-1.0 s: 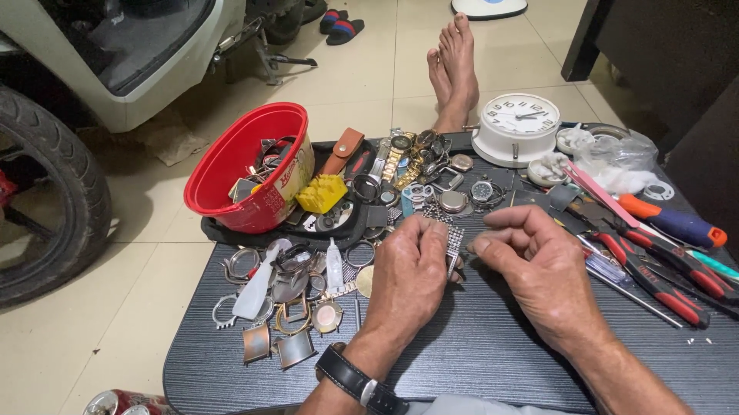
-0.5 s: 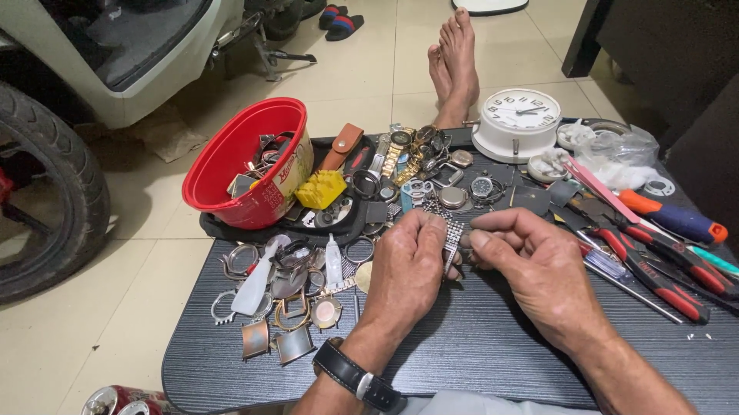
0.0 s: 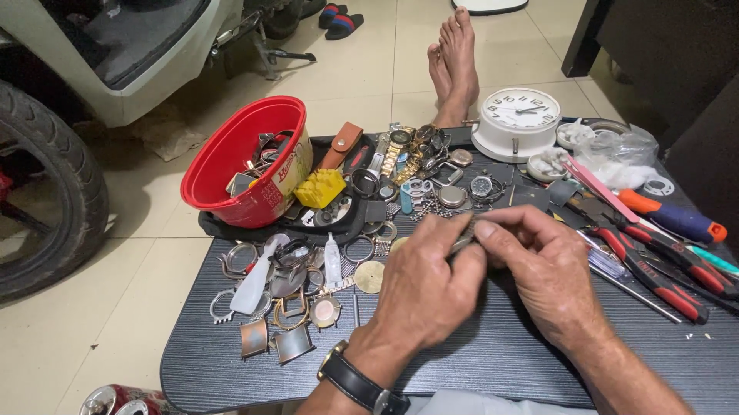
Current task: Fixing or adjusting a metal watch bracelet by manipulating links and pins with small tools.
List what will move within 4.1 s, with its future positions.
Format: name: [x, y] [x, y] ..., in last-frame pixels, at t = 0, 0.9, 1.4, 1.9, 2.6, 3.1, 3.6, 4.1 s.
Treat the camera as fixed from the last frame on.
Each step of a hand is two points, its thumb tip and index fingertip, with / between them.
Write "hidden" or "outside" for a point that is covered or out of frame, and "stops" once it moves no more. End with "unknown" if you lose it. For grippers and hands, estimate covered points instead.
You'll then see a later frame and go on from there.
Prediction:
silver metal bracelet watch: [464, 237] [471, 266] [464, 249] stops
long thin metal pin tool: [633, 294] [633, 294] [633, 309] stops
left hand: [470, 250]/[475, 218] [500, 274]/[473, 257] [480, 260]/[462, 257] [474, 259]/[457, 259] [473, 260]/[458, 266] stops
right hand: [484, 235]/[478, 225] [549, 222]/[555, 229] [513, 235]/[516, 237] [512, 244]/[510, 243] [512, 247]/[510, 241] [512, 247]/[509, 243] [510, 247]/[507, 240] [505, 252]/[502, 245]

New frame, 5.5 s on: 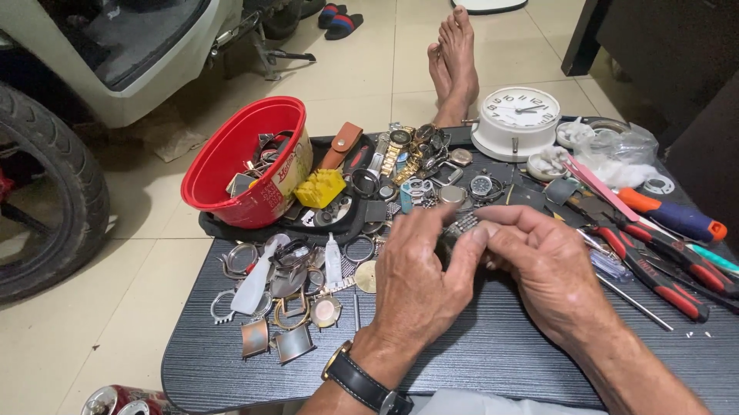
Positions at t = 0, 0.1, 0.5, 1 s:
silver metal bracelet watch: [460, 228] [460, 227] [424, 224] [428, 213]
left hand: [478, 235]/[457, 210] [471, 234]/[461, 235] [404, 206]/[415, 214] [406, 210]/[414, 210]
right hand: [490, 236]/[478, 215] [487, 235]/[478, 219] [463, 221]/[456, 213] [457, 218]/[449, 208]

